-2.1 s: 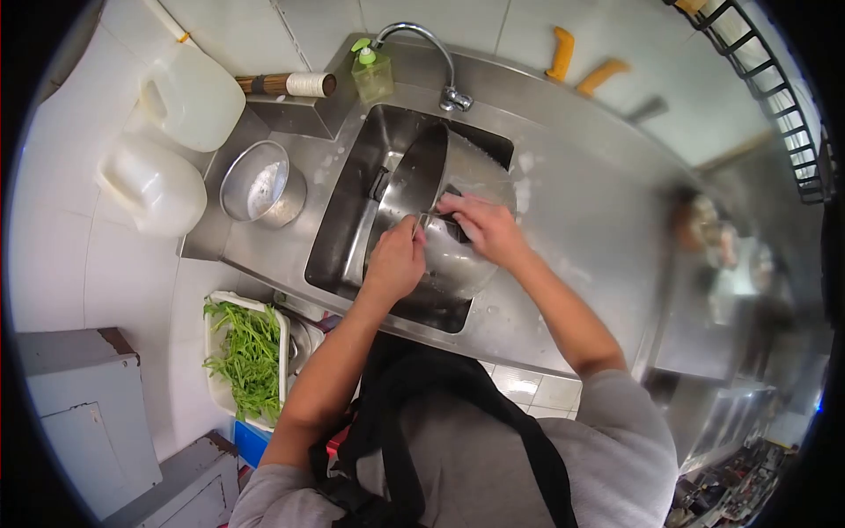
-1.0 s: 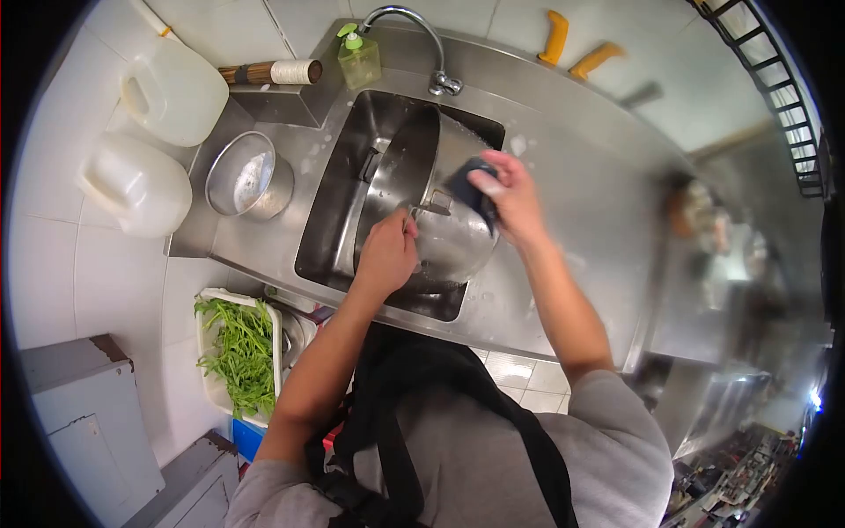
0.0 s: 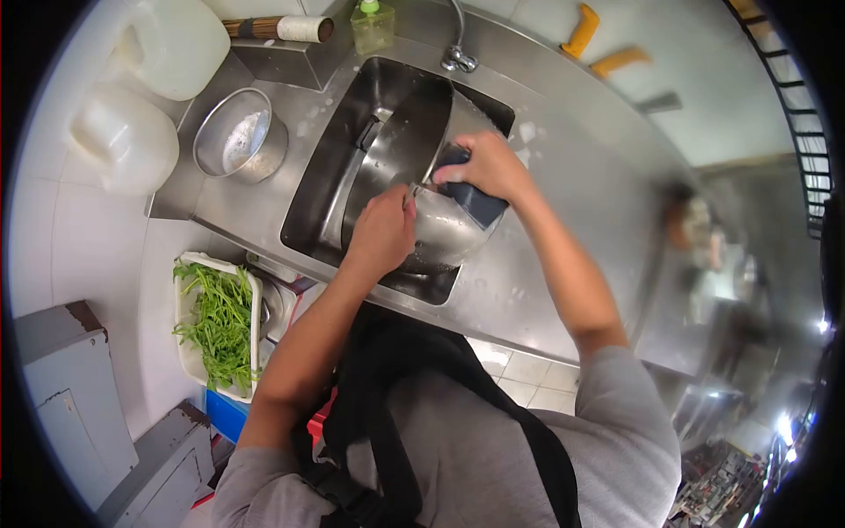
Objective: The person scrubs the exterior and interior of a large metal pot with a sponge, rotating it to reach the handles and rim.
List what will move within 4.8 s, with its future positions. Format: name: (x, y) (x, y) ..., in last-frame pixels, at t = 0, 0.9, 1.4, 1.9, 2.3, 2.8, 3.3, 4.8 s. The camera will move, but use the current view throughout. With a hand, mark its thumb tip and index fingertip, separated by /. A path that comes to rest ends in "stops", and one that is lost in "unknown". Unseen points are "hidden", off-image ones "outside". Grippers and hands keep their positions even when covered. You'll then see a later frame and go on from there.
dark scouring pad: (471, 189) (473, 159) (472, 170) (491, 192) (472, 183) (474, 177) (472, 179) (458, 208)
right hand: (434, 177)/(456, 158) (439, 146)/(462, 134) (465, 169)/(454, 160) (461, 174)/(472, 161) (442, 170)/(451, 148) (447, 170)/(453, 154) (439, 165)/(455, 148) (446, 215)/(443, 199)

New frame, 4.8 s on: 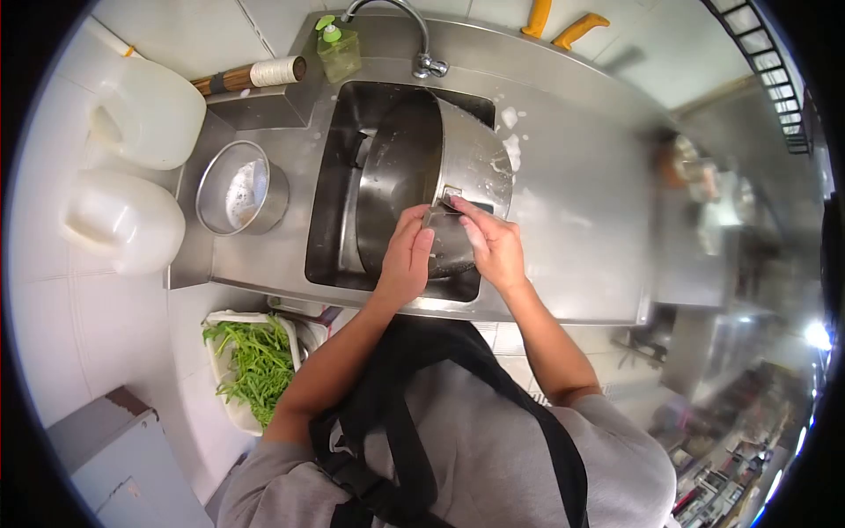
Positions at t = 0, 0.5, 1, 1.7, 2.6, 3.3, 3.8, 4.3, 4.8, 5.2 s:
large steel pot: (433, 182) (401, 182) (404, 184) (436, 188) (391, 202) (387, 204) (383, 209) (381, 206) stops
dark scouring pad: (473, 209) (449, 217) (443, 227) (470, 237) (443, 151) (447, 155) (431, 197) (434, 188) (427, 197) (438, 181)
left hand: (429, 228)/(436, 214) (430, 236)/(434, 226) (428, 242)/(430, 232) (420, 245)/(425, 228) (437, 241)/(430, 238) (434, 241)/(428, 242) (429, 247)/(423, 246) (431, 246)/(426, 245) (426, 254)/(421, 252) (430, 248)/(426, 246)
right hand: (463, 218)/(457, 203) (456, 217)/(448, 208) (451, 230)/(443, 217) (484, 238)/(481, 229) (433, 198)/(421, 183) (425, 198)/(421, 185) (428, 221)/(420, 202) (444, 213)/(434, 185) (434, 211)/(427, 183) (422, 219)/(414, 196)

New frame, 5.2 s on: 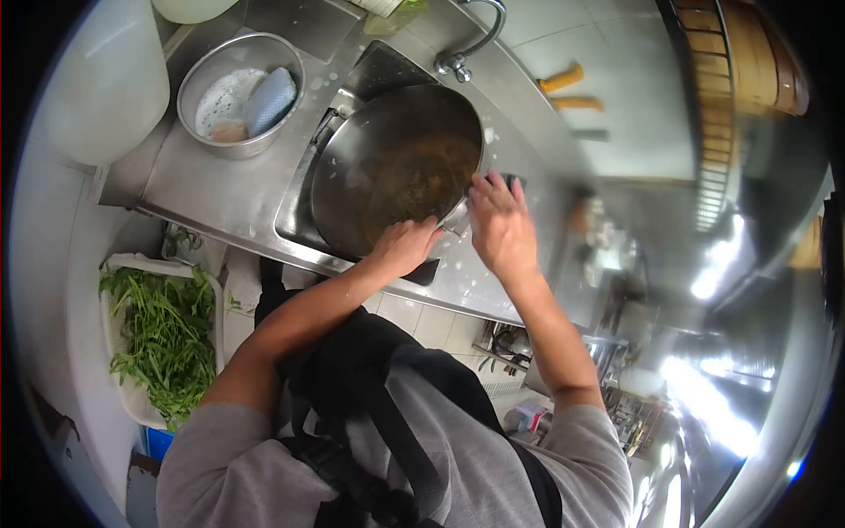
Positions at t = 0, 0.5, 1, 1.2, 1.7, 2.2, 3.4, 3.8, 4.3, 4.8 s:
large steel pot: (399, 172) (399, 166) (402, 169) (410, 175) (423, 177) (416, 179) (429, 178) (461, 192) (461, 196) (452, 193)
dark scouring pad: (507, 185) (493, 215) (509, 186) (540, 164) (497, 211) (490, 209) (499, 223) (475, 216) (490, 221) (492, 226)
left hand: (441, 231)/(429, 228) (442, 227)/(429, 225) (446, 226)/(431, 225) (459, 213)/(441, 213) (464, 206)/(453, 197) (462, 207)/(449, 203) (461, 208)/(447, 205) (453, 211)/(458, 196) (445, 211)/(447, 194) (435, 214)/(439, 199)
right hand: (478, 209)/(474, 187) (461, 243)/(457, 223) (487, 207)/(484, 190) (548, 157)/(550, 161) (480, 202)/(500, 204) (479, 190)/(500, 194) (490, 205)/(505, 216) (472, 224)/(482, 210) (477, 230)/(486, 213) (488, 236)/(494, 220)

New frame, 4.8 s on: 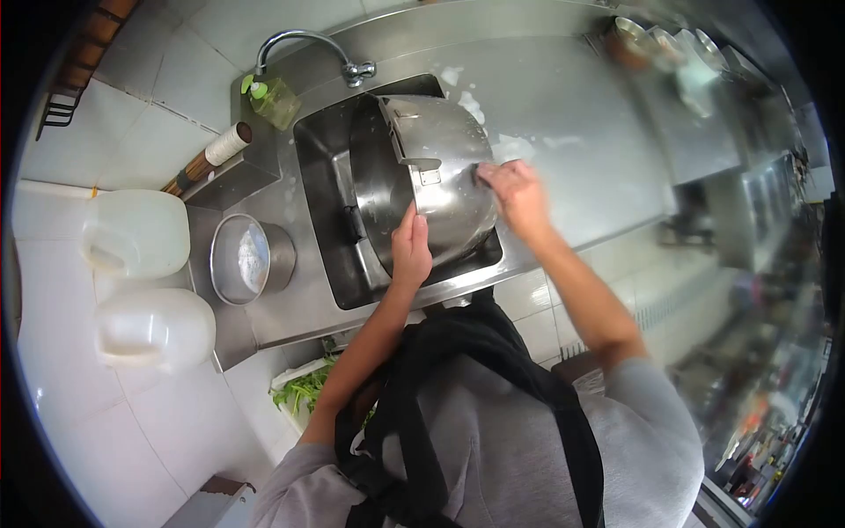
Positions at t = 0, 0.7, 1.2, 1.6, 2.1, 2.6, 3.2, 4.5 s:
large steel pot: (422, 182) (420, 186) (417, 186) (420, 186) (434, 160) (441, 151) (422, 171) (400, 190)
dark scouring pad: (486, 174) (417, 175) (421, 201) (450, 217) (471, 165) (443, 142) (442, 160) (439, 174)
left hand: (419, 215)/(419, 196) (423, 239)/(423, 215) (421, 236)/(423, 213) (422, 238)/(420, 220) (389, 111)/(364, 110) (387, 111)/(386, 122) (391, 94)/(385, 94) (392, 102)/(390, 104)
right hand: (492, 185)/(481, 167) (417, 190)/(410, 170) (421, 212)/(418, 196) (458, 233)/(446, 215) (477, 188)/(459, 161) (448, 161)/(425, 134) (437, 160)/(423, 149) (427, 170)/(420, 169)

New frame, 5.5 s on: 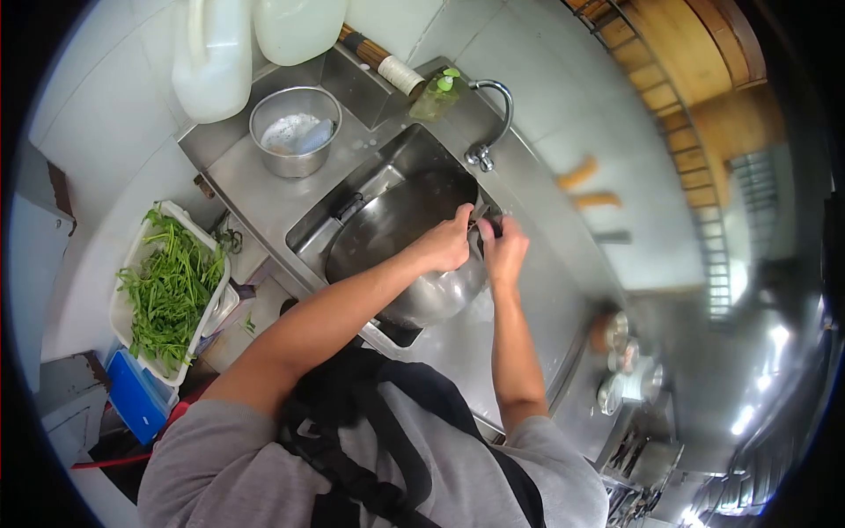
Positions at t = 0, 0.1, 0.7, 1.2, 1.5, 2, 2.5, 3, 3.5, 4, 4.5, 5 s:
large steel pot: (409, 246) (411, 246) (421, 242) (453, 252) (467, 261) (468, 269) (470, 265) (453, 254) stops
dark scouring pad: (487, 232) (489, 226) (488, 230) (502, 274) (494, 270) (479, 264) (488, 254) (470, 248) (465, 250) (475, 241) (468, 247) (487, 267)
left hand: (458, 239)/(465, 203) (459, 240)/(464, 208) (461, 235)/(464, 207) (455, 242)/(466, 215) (476, 228)/(467, 206) (478, 218)/(470, 214) (453, 231)/(454, 225) (438, 245)/(439, 239) (441, 246)/(443, 247) (441, 249)/(439, 249) stops
right hand: (481, 219)/(495, 221) (485, 212)/(499, 215) (482, 208)/(501, 216) (501, 263)/(509, 259) (464, 282)/(477, 258) (463, 284)/(465, 262) (486, 254)/(493, 245) (464, 235)/(470, 235) (454, 247)/(463, 242) (474, 227)/(477, 233) (468, 232)/(473, 241) (493, 242)/(493, 251)

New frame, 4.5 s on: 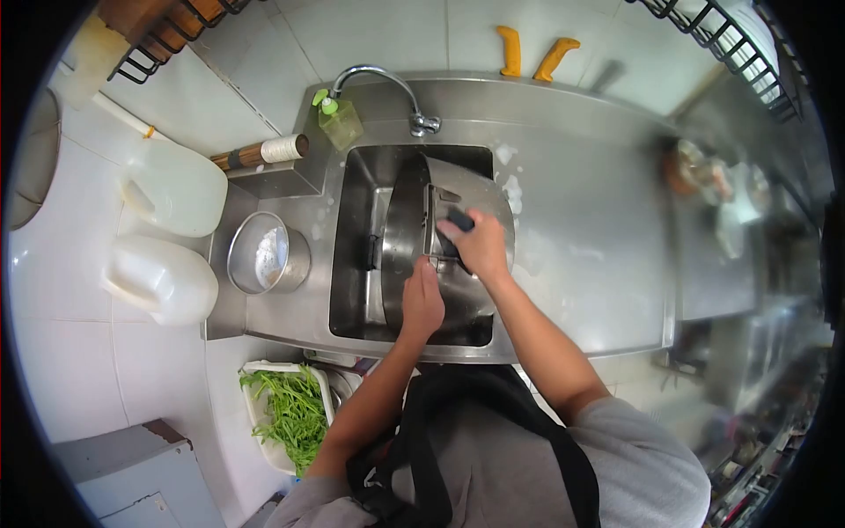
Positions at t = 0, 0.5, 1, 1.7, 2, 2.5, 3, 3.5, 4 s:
large steel pot: (446, 246) (452, 249) (474, 255) (464, 243) (456, 236) (453, 227) (431, 229) (394, 252) (403, 239)
dark scouring pad: (456, 231) (499, 224) (491, 217) (475, 236) (471, 179) (454, 199) (434, 223) (407, 219) (419, 235)
left hand: (428, 261)/(431, 252) (428, 263)/(430, 250) (416, 203)/(415, 198) (414, 289)/(418, 287) (395, 287)/(400, 288) (388, 261)/(393, 263) (366, 263)/(370, 262) stops
right hand: (441, 220)/(458, 219) (482, 199)/(494, 203) (496, 195)/(508, 200) (467, 271)/(466, 238) (465, 186)/(475, 167) (459, 182)/(462, 160) (435, 252)/(416, 233) (423, 247)/(398, 232) (422, 253)/(412, 221)

